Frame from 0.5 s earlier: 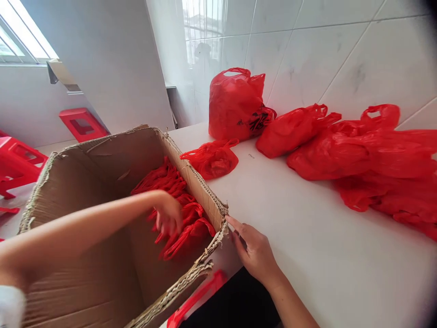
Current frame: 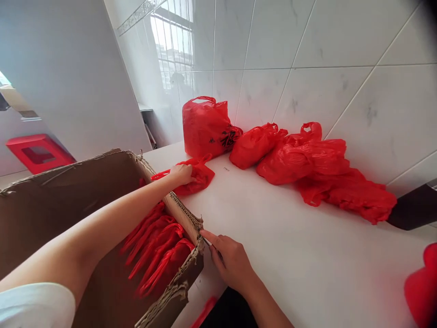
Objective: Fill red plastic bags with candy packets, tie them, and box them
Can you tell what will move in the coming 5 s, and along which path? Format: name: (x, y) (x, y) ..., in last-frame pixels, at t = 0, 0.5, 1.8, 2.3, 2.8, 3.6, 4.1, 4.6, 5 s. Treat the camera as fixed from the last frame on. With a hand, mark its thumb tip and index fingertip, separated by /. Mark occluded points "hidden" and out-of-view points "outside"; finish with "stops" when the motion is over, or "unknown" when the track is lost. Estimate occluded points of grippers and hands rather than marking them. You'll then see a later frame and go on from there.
small tied red plastic bag: (195, 175) (191, 173) hidden hidden (167, 244) stops
small tied red plastic bag: hidden hidden (184, 175) (184, 175) (184, 175) (151, 162) (161, 223) (169, 274) (176, 279)
left hand: (199, 182)/(196, 177) (181, 162)/(190, 164) unknown
right hand: (215, 248)/(202, 232) (216, 249)/(203, 233) (215, 248)/(203, 232) (200, 273)/(190, 255) (199, 270)/(189, 250) (202, 264)/(189, 247) (203, 261)/(189, 247) stops

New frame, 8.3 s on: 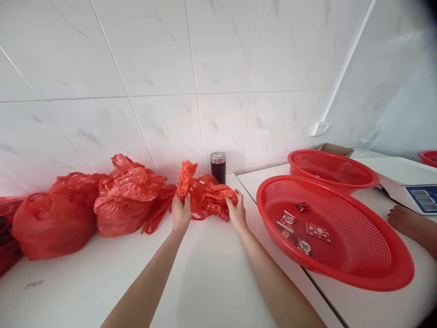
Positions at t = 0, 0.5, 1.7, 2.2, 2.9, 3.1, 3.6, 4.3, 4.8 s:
thin red plastic bag with handles: (201, 191) (184, 209) (215, 302) (231, 295) (234, 313) (229, 310) (239, 299) (245, 306) (248, 300)
handful of red and brown candy packets: (290, 230) (290, 230) (290, 230) (290, 230) (290, 230) (290, 230) (290, 230) (295, 232) (267, 261)
left hand: (188, 194)/(185, 188) (171, 225)/(180, 216) (194, 295)/(190, 269) outside/(175, 298) (238, 320)/(239, 323) (193, 288)/(204, 277) (205, 310)/(209, 282) outside/(198, 304) (211, 314)/(202, 282)
right hand: (229, 199)/(234, 190) (209, 215)/(210, 201) outside (268, 265)/(257, 253) outside outside (252, 327)/(239, 301) (301, 243)/(293, 233) (278, 290)/(263, 267)

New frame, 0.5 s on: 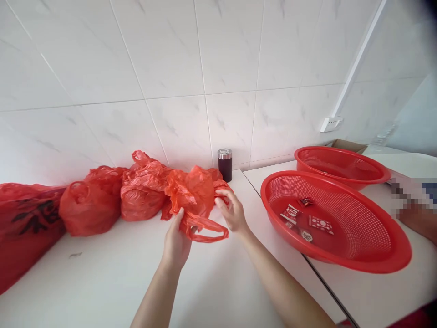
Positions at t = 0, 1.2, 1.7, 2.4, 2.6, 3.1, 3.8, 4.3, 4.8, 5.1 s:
thin red plastic bag with handles: (194, 199) (221, 272) (235, 267) (237, 286) (234, 284) (242, 276) (247, 280) (250, 278) (245, 293) (248, 301)
handful of red and brown candy packets: (292, 221) (292, 221) (292, 221) (292, 221) (292, 221) (292, 221) (297, 224) (267, 242) (236, 272) (252, 293)
left hand: (184, 210)/(191, 204) (204, 264)/(200, 245) (179, 298)/(188, 266) (240, 287)/(241, 290) (203, 264)/(212, 257) (212, 280)/(216, 259) (219, 304)/(207, 276) (218, 284)/(210, 261) (200, 325)/(202, 269) outside/(202, 273)
right hand: (216, 203)/(217, 191) (241, 318)/outside (264, 237)/(256, 230) (256, 327)/(251, 315) outside (252, 294)/(241, 276) (302, 233)/(295, 224) (273, 260)/(262, 243) (248, 275)/(239, 267) (267, 283)/(261, 285)

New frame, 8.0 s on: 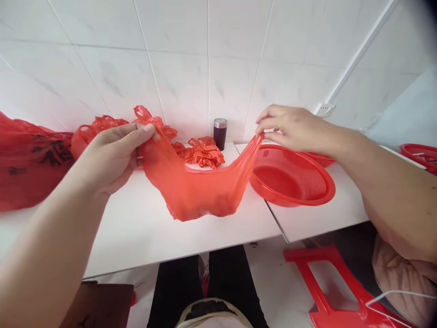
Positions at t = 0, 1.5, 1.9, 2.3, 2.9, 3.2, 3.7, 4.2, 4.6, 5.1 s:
thin red plastic bag with handles: (201, 190) (170, 188) (173, 204) (174, 198) (179, 192) (181, 189) (180, 188) (177, 188) (172, 187) (16, 234)
left hand: (146, 125)/(153, 136) (169, 174)/(179, 173) (176, 172)/(184, 167) (145, 191)/(153, 200) (167, 184)/(171, 184) (169, 181)/(173, 180) (166, 181)/(170, 180) (142, 182)/(146, 183) (176, 179)/(175, 182) (32, 210)/(27, 211)
right hand: (264, 134)/(256, 139) (179, 153)/(172, 151) (186, 167)/(182, 169) (208, 168)/(203, 172) (197, 174)/(194, 174) (198, 173)/(196, 173) (205, 172)/(203, 170) (207, 165)/(202, 163) (203, 161)/(206, 158) (205, 172)/(206, 173)

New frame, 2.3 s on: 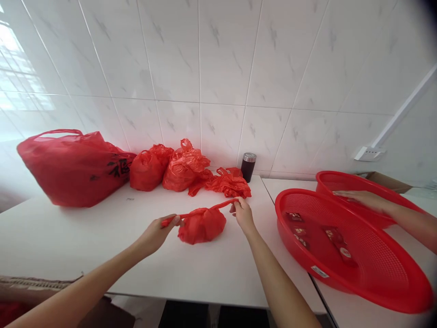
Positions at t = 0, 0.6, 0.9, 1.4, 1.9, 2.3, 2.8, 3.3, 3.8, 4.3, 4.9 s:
thin red plastic bag with handles: (202, 225) (205, 219) (206, 216) (206, 215) (206, 215) (203, 214) (88, 229) (77, 219) stops
thin red plastic bag with handles: (231, 184) (231, 184) (231, 184) (231, 184) (231, 184) (231, 184) (231, 184) (233, 175) (225, 205) (221, 231) (217, 221)
left hand: (179, 213)/(183, 222) (194, 208)/(198, 208) (196, 205)/(200, 204) (194, 205)/(197, 204) (177, 202)/(179, 204) (206, 206)/(204, 208) (99, 210)/(95, 210) (190, 207)/(191, 202) (198, 201)/(199, 199) (203, 216)/(205, 222) (184, 220)/(183, 213)
right hand: (236, 200)/(231, 202) (223, 203)/(221, 202) (224, 202)/(222, 202) (231, 202)/(229, 199) (235, 196)/(231, 193) (234, 192)/(236, 190) (232, 203)/(233, 204) (253, 163)/(250, 164) (257, 191)/(249, 186) (220, 229)/(213, 229) (239, 233)/(242, 237)

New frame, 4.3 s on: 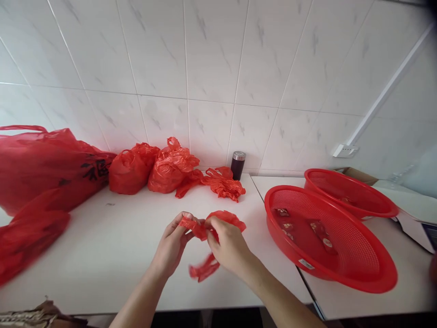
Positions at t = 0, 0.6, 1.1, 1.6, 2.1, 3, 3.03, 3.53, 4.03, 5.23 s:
thin red plastic bag with handles: (212, 235) (207, 224) (211, 232) (208, 233) (206, 238) (218, 257) (219, 258) (222, 258) (220, 259) (211, 262)
pair of square red and brown candy packets: (285, 218) (285, 218) (285, 218) (285, 218) (285, 218) (285, 218) (285, 218) (250, 218) (231, 245) (233, 248)
pair of long red candy packets: (322, 235) (322, 235) (322, 235) (322, 235) (322, 235) (322, 235) (322, 235) (322, 235) (322, 235) (315, 231)
left hand: (193, 220)/(194, 226) (172, 227)/(170, 219) (174, 230)/(184, 213) (176, 228)/(179, 221) (196, 239)/(203, 234) (204, 250)/(206, 232) (204, 250)/(206, 232) (210, 257)/(208, 227) (207, 265)/(205, 228) unknown
right hand: (211, 233)/(203, 233) (230, 235)/(234, 239) (237, 241)/(233, 221) (230, 232)/(234, 220) (238, 243)/(228, 223) (293, 227)/(279, 214) (291, 226)/(279, 214) (252, 229)/(245, 221) (236, 241)/(243, 235) (310, 231)/(306, 222)

